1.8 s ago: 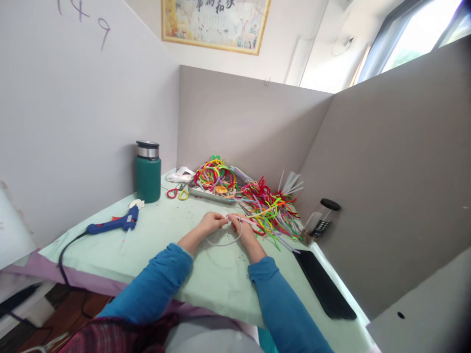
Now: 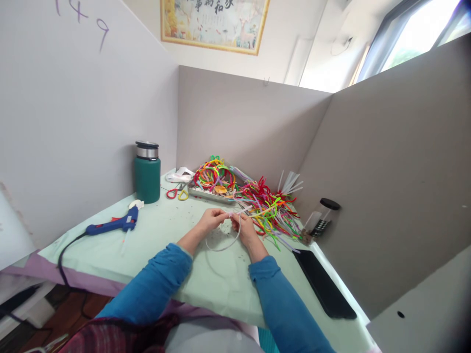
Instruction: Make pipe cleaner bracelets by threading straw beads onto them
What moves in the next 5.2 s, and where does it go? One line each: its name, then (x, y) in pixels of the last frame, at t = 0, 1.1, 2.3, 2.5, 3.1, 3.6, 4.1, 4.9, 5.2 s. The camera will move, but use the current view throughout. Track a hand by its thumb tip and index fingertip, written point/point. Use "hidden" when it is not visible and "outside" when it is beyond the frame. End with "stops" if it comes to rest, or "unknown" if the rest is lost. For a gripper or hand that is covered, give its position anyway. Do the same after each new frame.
right hand: (231, 213)/(234, 220) (229, 216)/(229, 223) (225, 218)/(227, 222) (226, 218)/(228, 221) (229, 214)/(230, 222) (224, 219)/(225, 222) (225, 219)/(226, 221) (226, 218)/(226, 217) (226, 217)/(227, 217)

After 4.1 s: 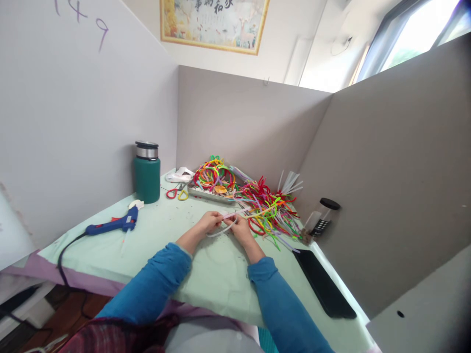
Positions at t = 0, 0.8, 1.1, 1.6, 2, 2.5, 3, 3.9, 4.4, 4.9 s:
pale pink pipe cleaner: (232, 216) (235, 223) (235, 223) (235, 224) (235, 227) (233, 229) (233, 227) (222, 208) stops
left hand: (227, 216)/(221, 221) (230, 216)/(224, 221) (229, 216)/(223, 221) (229, 218)/(224, 222) (226, 219)/(222, 223) (227, 226)/(226, 223) (227, 221)/(228, 223) (230, 216)/(224, 224) stops

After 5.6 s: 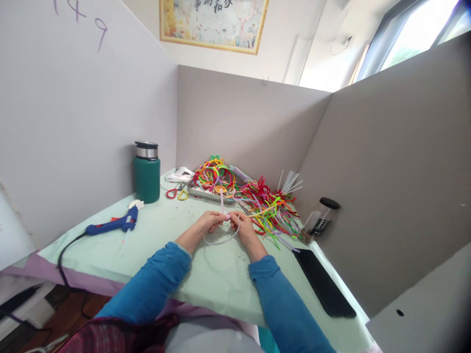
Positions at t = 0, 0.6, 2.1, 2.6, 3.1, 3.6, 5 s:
pale pink pipe cleaner: (222, 207) (224, 207) (227, 208) (224, 208) (224, 213) (228, 218) (228, 210)

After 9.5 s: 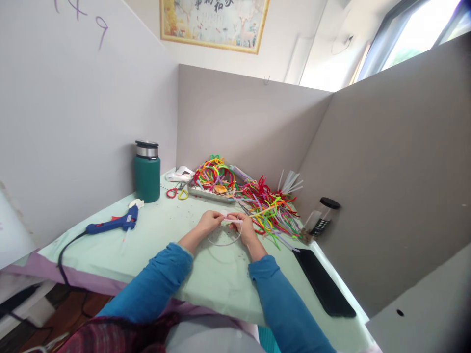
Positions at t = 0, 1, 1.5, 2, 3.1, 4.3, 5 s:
pale pink pipe cleaner: (232, 221) (233, 225) (232, 225) (230, 217) (223, 207) (223, 211) (227, 206)
left hand: (225, 217)/(222, 225) (232, 218)/(225, 222) (229, 225)/(226, 223) (229, 220)/(228, 224) (231, 215)/(225, 222) (229, 213)/(223, 221) (229, 215)/(226, 215)

